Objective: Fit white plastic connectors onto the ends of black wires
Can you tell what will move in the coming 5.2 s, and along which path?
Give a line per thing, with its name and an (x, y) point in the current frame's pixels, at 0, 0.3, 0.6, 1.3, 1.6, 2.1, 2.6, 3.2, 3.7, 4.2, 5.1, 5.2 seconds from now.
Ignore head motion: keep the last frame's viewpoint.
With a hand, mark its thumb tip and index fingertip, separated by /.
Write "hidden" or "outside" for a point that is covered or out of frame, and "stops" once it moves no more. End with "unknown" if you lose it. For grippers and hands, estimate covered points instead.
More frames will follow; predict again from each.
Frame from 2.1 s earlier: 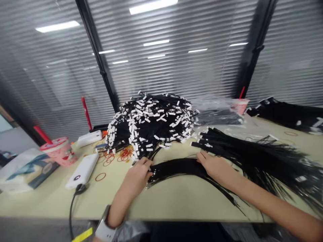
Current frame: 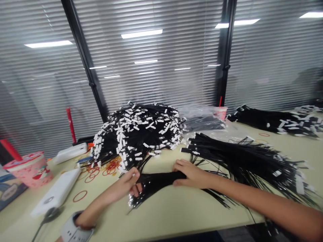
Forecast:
black wire harness with white connector: (169, 175) (165, 171) (172, 169) (173, 168) (177, 167) stops
left hand: (143, 171)/(138, 178) (147, 171)/(142, 177) (143, 174)/(142, 173) (141, 177)/(142, 176) (142, 179)/(143, 176) (142, 179)/(143, 176) (143, 180)/(144, 177) (145, 178)/(147, 175) (146, 181)/(148, 176) (146, 182)/(150, 178) (148, 186)/(153, 180) (147, 186)/(153, 179)
right hand: (173, 185)/(173, 174) (177, 176)/(175, 168) (154, 185)/(153, 185) (153, 177)/(151, 182) (154, 174)/(154, 179) (154, 175)/(155, 180) (153, 176)/(154, 183) (157, 170)/(155, 175) (154, 176)/(153, 181) (153, 179)/(153, 185) (153, 182)/(154, 188) (153, 182)/(155, 187)

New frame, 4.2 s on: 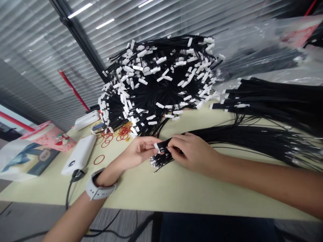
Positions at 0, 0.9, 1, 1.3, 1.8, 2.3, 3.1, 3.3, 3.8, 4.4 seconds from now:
left hand: (162, 151)/(166, 146) (164, 156)/(171, 148) (163, 156)/(170, 148) (161, 156)/(167, 149) (161, 152)/(166, 149) (160, 154)/(164, 148) (162, 157)/(166, 150) stops
right hand: (170, 147)/(170, 152) (171, 152)/(173, 157) (171, 152)/(174, 158) (171, 148)/(170, 155) (171, 143)/(171, 151) (171, 146)/(170, 153) (172, 151)/(171, 159) (171, 150)/(170, 155) (170, 149)/(167, 150) (170, 150)/(166, 154)

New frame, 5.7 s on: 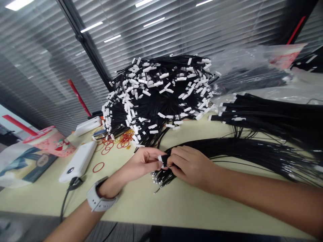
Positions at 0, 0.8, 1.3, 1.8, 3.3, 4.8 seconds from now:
black wire harness with white connector: (209, 144) (214, 143) (211, 144) (212, 143) (245, 149) hidden
left hand: (164, 166)/(170, 161) (166, 163)/(170, 156) (164, 162)/(168, 155) (166, 165)/(169, 157) (178, 143)/(178, 130) (198, 149)/(201, 138)
right hand: (171, 163)/(172, 167) (174, 159)/(172, 162) (174, 159)/(173, 163) (174, 160)/(173, 164) (184, 141)/(184, 145) unknown

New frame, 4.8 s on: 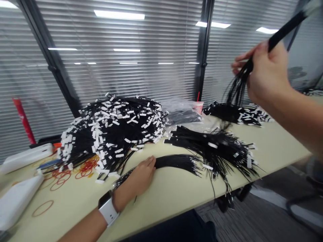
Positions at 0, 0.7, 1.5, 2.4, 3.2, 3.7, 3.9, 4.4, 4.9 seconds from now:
black wire harness with white connector: (255, 61) (204, 139) (209, 139) hidden hidden hidden hidden hidden hidden
black wire harness with white connector: hidden hidden hidden (135, 104) (151, 103) (160, 149) (162, 151) (160, 153) (165, 152)
left hand: (154, 167)/(157, 158) (153, 168)/(156, 160) (153, 169)/(156, 162) (130, 165)/(134, 157) (130, 158)/(124, 135) (130, 155)/(131, 153) (133, 159)/(134, 156) (133, 162)/(137, 157) (135, 163)/(136, 163)
right hand: (249, 52)/(234, 63) (186, 141)/(188, 125) (196, 140)/(193, 130) (130, 106)/(131, 103) (162, 103)/(163, 104) (168, 138)/(168, 140) (144, 178)/(140, 170) (142, 181)/(137, 177) (148, 168)/(147, 174)

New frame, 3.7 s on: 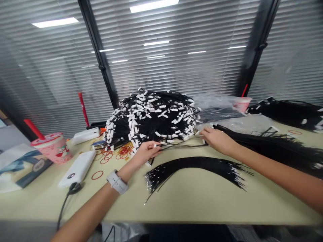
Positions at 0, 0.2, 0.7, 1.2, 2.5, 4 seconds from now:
black wire harness with white connector: (192, 146) (196, 148) (193, 150) (199, 150) (198, 150) (201, 150)
left hand: (162, 146)/(161, 145) (164, 150)/(165, 148) (164, 154)/(168, 149) (166, 155)/(167, 155) (167, 157)/(166, 154) (168, 161)/(169, 158)
right hand: (202, 135)/(201, 137) (176, 172)/(171, 162) (172, 173)/(167, 168) (179, 162)/(177, 169) (179, 158)/(181, 163) (179, 159)/(180, 163)

